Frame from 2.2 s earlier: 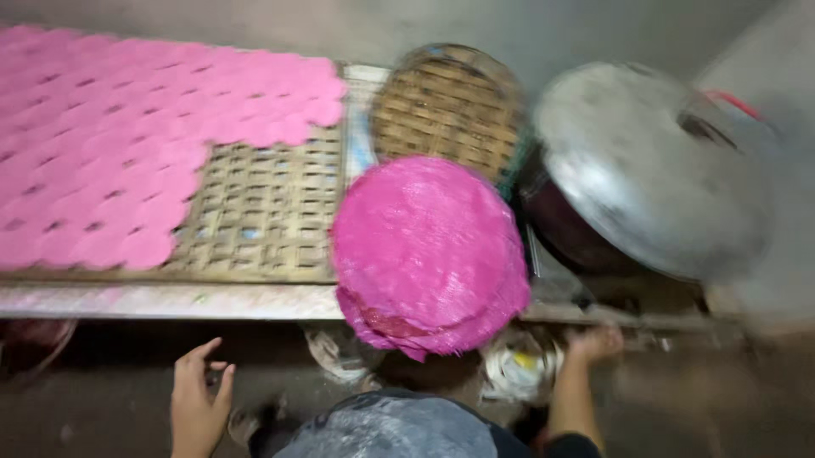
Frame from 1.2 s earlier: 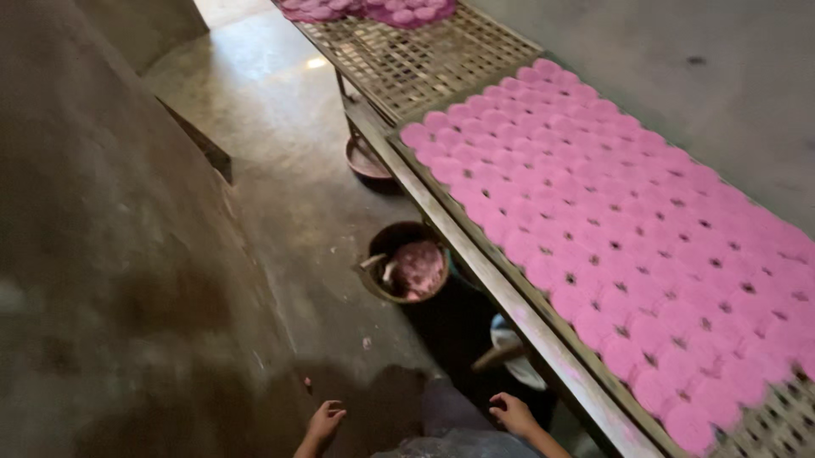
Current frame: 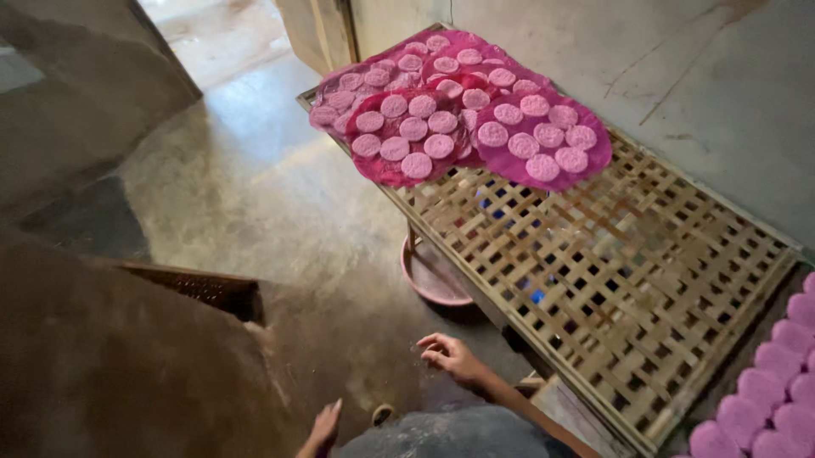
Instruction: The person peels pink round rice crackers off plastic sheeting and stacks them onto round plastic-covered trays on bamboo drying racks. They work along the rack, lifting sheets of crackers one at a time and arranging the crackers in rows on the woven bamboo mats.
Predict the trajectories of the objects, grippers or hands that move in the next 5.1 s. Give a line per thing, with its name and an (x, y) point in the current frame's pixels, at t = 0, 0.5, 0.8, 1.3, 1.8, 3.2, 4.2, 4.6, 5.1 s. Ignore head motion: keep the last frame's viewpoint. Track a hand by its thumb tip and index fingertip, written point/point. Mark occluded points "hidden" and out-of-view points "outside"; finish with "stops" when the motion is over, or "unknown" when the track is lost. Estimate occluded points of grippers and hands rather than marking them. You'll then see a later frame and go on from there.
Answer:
red round mesh sheet: (405, 137) (405, 137) (403, 159) (386, 130) (369, 139) (361, 124) outside outside outside
pink round cracker: (438, 145) (438, 145) (437, 161) (418, 127) (398, 142) (373, 150) outside outside outside
pink round cracker: (442, 122) (442, 122) (440, 134) (427, 106) (405, 122) (390, 137) outside outside outside
pink round cracker: (422, 107) (422, 107) (416, 114) (401, 86) (385, 102) (373, 113) outside outside outside
pink round cracker: (413, 129) (413, 129) (410, 141) (392, 114) (377, 126) (352, 134) outside outside outside
pink round cracker: (416, 165) (416, 165) (414, 181) (389, 145) (373, 158) (336, 165) outside outside outside
pink round cracker: (393, 106) (393, 106) (388, 115) (373, 87) (361, 104) (356, 102) outside outside outside
pink round cracker: (395, 149) (395, 149) (392, 164) (371, 133) (357, 145) (330, 148) outside outside outside
pink round cracker: (365, 145) (365, 145) (361, 158) (338, 124) (328, 133) hidden outside outside outside
pink round cracker: (369, 121) (369, 121) (363, 129) (342, 96) (334, 110) (330, 98) outside outside outside
left hand: (347, 385)/(345, 383) (363, 166)/(365, 159) (361, 115)/(360, 101) (354, 80)/(357, 81) (339, 100)/(340, 88) (350, 84)/(352, 80) outside outside outside
right hand: (425, 356)/(419, 348) (461, 178)/(458, 175) (450, 169)/(470, 156) (443, 140)/(447, 143) (393, 176)/(410, 166) (359, 164)/(367, 165) outside outside outside

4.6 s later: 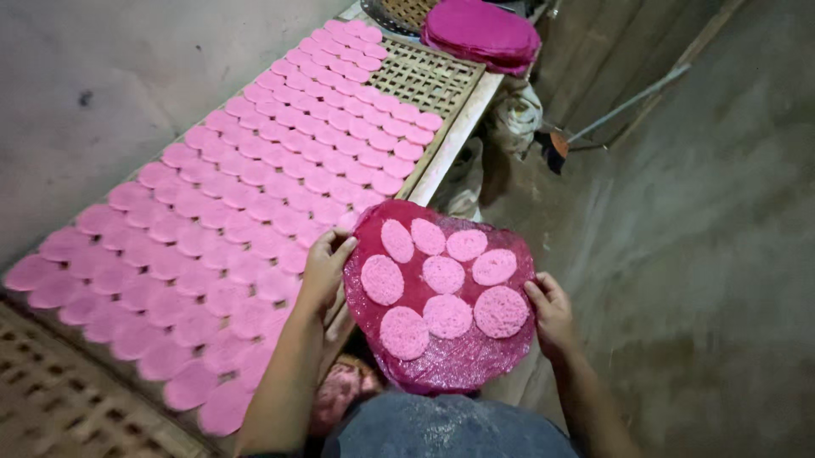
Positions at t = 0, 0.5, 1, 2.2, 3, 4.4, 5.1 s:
red round mesh sheet: (439, 295) (391, 147) (383, 133) (382, 145) (384, 143) (380, 126) (381, 122)
purple round mesh sheet: (439, 308) (409, 123) (398, 95) (385, 102) stops
pink round cracker: (494, 266) (426, 95) (410, 80) (385, 37) (394, 30) stops
pink round cracker: (466, 244) (390, 100) (376, 94) (369, 113) (365, 103) (379, 80) (379, 80)
pink round cracker: (428, 237) (364, 106) (357, 101) (352, 113) (352, 113) (372, 111) (385, 109)
pink round cracker: (443, 274) (393, 125) (384, 109) (380, 123) stops
pink round cracker: (500, 312) (450, 113) (434, 84) (427, 85) stops
pink round cracker: (397, 240) (361, 105) (362, 97) (355, 98) stops
pink round cracker: (447, 316) (422, 132) (412, 102) (406, 105) stops
pink round cracker: (404, 332) (408, 152) (408, 125) (390, 142) stops
pink round cracker: (382, 280) (382, 120) (385, 101) (372, 102) stops
left hand: (354, 240)/(356, 238) (321, 134)/(318, 132) (340, 138)/(325, 131) (348, 137)/(337, 132) (335, 170)/(328, 177) (381, 106)/(368, 107) (361, 153)/(344, 148)
right hand: (526, 283)/(522, 281) (444, 104)/(441, 104) (419, 89)/(417, 77) (382, 38)/(377, 29) (367, 94)/(365, 96) (375, 101)/(371, 110) (386, 108)/(376, 105)

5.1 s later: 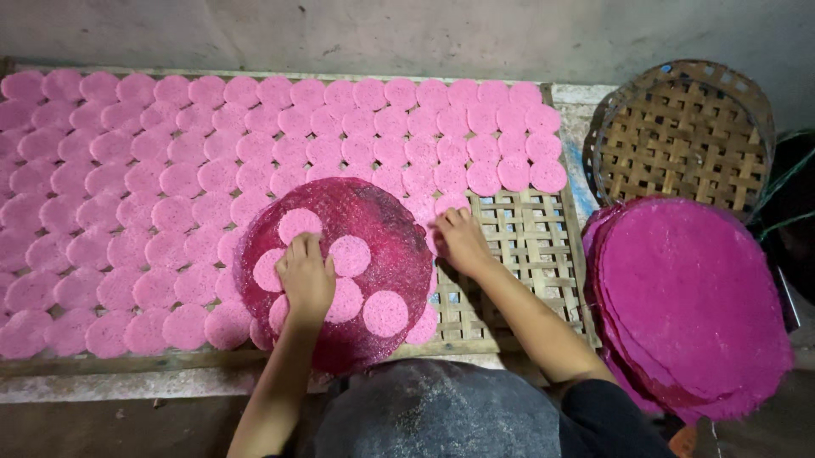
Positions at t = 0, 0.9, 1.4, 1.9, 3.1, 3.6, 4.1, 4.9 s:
red round mesh sheet: (336, 274) (336, 274) (336, 274) (336, 274) (336, 274) (351, 270) (344, 268) (365, 270)
pink round cracker: (437, 238) (482, 208) stops
pink round cracker: (349, 256) (352, 257) (462, 241) (516, 207) (516, 214) stops
pink round cracker: (385, 313) (385, 313) (385, 313) (390, 320) (548, 212) stops
pink round cracker: (299, 226) (299, 226) (299, 226) (299, 226) (330, 221) (468, 241) (447, 251) (452, 259)
pink round cracker: (341, 300) (341, 300) (341, 300) (341, 300) (341, 300) (341, 300) (341, 300) (380, 332)
pink round cracker: (283, 314) (283, 314) (283, 314) (283, 314) (283, 314) (283, 314) (283, 314) (339, 356)
pink round cracker: (271, 270) (271, 270) (271, 270) (271, 270) (271, 270) (271, 270) (271, 270) (313, 307)
left hand: (333, 258)/(321, 238) (343, 259)/(340, 252) (419, 289)/(410, 277) (378, 315)/(375, 298) (338, 221)/(331, 223) (271, 252)/(240, 235) (294, 268)/(285, 245) (352, 304)/(342, 294)
right hand: (437, 239)/(431, 226) (487, 205)/(499, 187) (476, 234)/(470, 231) (519, 204)/(532, 186) (484, 205)/(481, 198) (470, 238)/(466, 226) (462, 243)/(471, 220) (387, 313)/(381, 309)

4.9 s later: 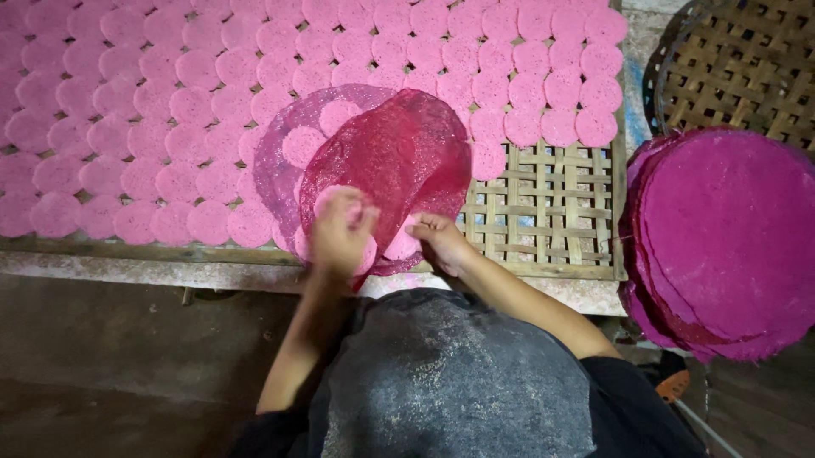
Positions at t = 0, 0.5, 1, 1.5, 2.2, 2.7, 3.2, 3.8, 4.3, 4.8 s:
red round mesh sheet: (388, 178) (395, 190) (317, 173) (348, 164) (315, 160) (345, 152) (351, 116) (336, 138) (337, 133) (483, 122)
pink round cracker: (402, 238) (518, 196) (482, 201) (487, 195) stops
pink round cracker: (360, 254) (368, 242) (308, 234) (351, 189) (476, 242) (484, 238) stops
pink round cracker: (336, 204) (338, 203) (266, 203) (282, 212) (307, 226) (375, 203) (466, 205) (525, 186) (514, 172) (517, 167)
left hand: (374, 213)/(363, 202) (312, 203)/(297, 193) (224, 202)/(224, 196) (311, 212)/(298, 204) (232, 210)/(240, 196) (336, 210)/(331, 198) (328, 204)/(324, 192) (305, 200)/(314, 191) (306, 194)/(310, 185) (475, 210)/(475, 176)
right hand: (407, 228)/(401, 224) (527, 194)/(523, 186) (493, 201)/(489, 191) (437, 212)/(433, 194) (483, 244)/(487, 227) (416, 232)/(409, 210) (484, 210)/(468, 200) (532, 196)/(527, 196) (520, 179)/(530, 171) (555, 200)/(564, 165)

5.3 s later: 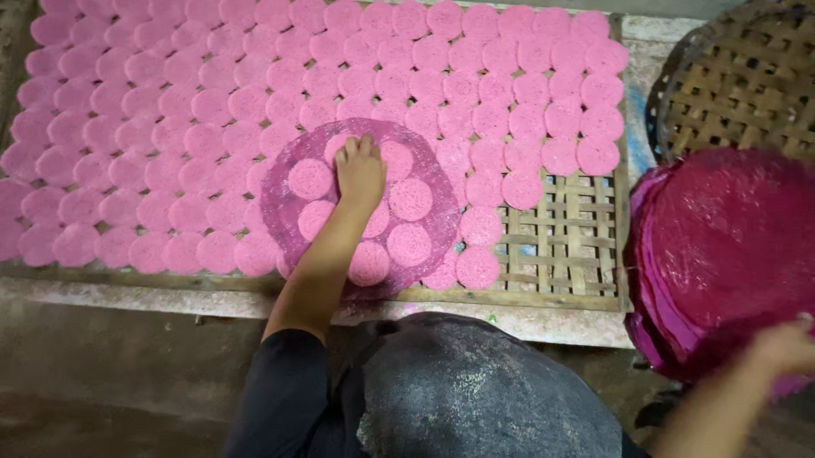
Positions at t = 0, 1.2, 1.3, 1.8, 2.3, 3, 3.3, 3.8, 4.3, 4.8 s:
red round mesh sheet: (728, 242) (756, 255) stops
pink round cracker: (392, 160) (511, 230) (515, 237) stops
pink round cracker: (410, 198) (449, 224) (483, 260) (508, 276) stops
pink round cracker: (409, 244) (409, 244) (409, 244) (409, 251) (416, 245) (557, 195) (557, 200) (557, 200) (557, 200) hidden
pink round cracker: (341, 150) (341, 150) (341, 150) (341, 150) (341, 150) (346, 159) (394, 159) (590, 207) (591, 197) (596, 198)
pink round cracker: (372, 218) (372, 218) (372, 218) (372, 218) (372, 218) (372, 218) (372, 218) (372, 218) (369, 226) (543, 236)
left hand: (382, 160)/(373, 145) (454, 237)/(453, 223) (478, 271)/(475, 248) (396, 253)/(393, 227) (420, 256)/(419, 248) (343, 158)/(326, 131) (401, 172)/(393, 155) (362, 211)/(348, 183) (354, 226)/(354, 220) (396, 258)/(392, 235)
right hand: (789, 328)/outside (506, 234)/(498, 231) (505, 248)/(492, 243) (517, 274)/(522, 258) (532, 261)/(525, 246) (556, 195)/(568, 177) (519, 197)/(522, 182) (606, 195)/(608, 184) (577, 202)/(594, 187) (550, 238)/(550, 225)

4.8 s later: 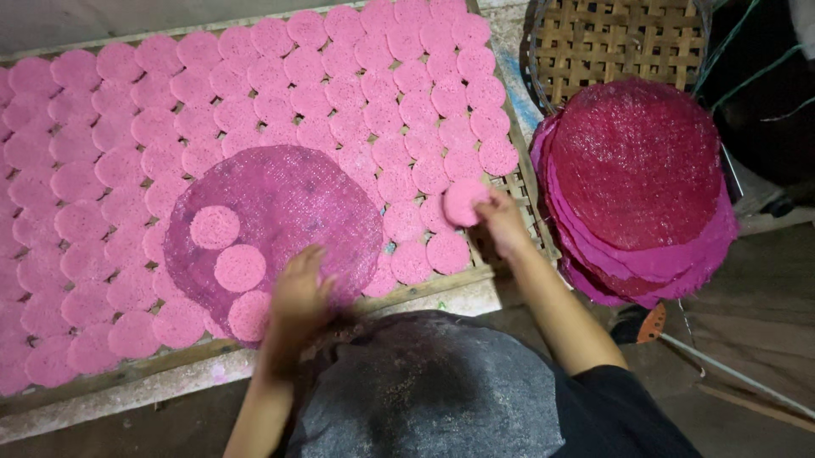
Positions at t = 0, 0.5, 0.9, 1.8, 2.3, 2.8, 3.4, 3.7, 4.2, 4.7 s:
purple round mesh sheet: (274, 242) (274, 242) (274, 242) (274, 242) (274, 242) (281, 234) (283, 237) (282, 235) (305, 224) (289, 233)
pink round cracker: (305, 291) (310, 292) (452, 218) (509, 187) stops
pink round cracker: (214, 228) (214, 228) (214, 228) (394, 220) (479, 241) stops
pink round cracker: (239, 268) (239, 268) (239, 268) (239, 268) (243, 266) (286, 249) (509, 222) stops
pink round cracker: (251, 316) (251, 316) (251, 316) (251, 316) (251, 316) (251, 316) (269, 305) (266, 308) (324, 294) (527, 250)
left hand: (336, 269)/(324, 247) (313, 291)/(308, 279) (345, 245)/(335, 230) (389, 235)/(377, 220) (241, 272)/(212, 257) (291, 256)/(285, 242) (273, 283)/(239, 265) (250, 292)/(202, 277) (276, 279)/(262, 262) (239, 275)/(233, 261)
right hand: (474, 202)/(471, 191) (482, 196)/(496, 172) (464, 216)/(463, 207) (420, 210)/(410, 208) (489, 239)/(487, 221) (450, 237)/(446, 224) (514, 222)/(513, 206) (512, 223)/(531, 196) (343, 285)/(329, 275) (518, 248)/(520, 230)

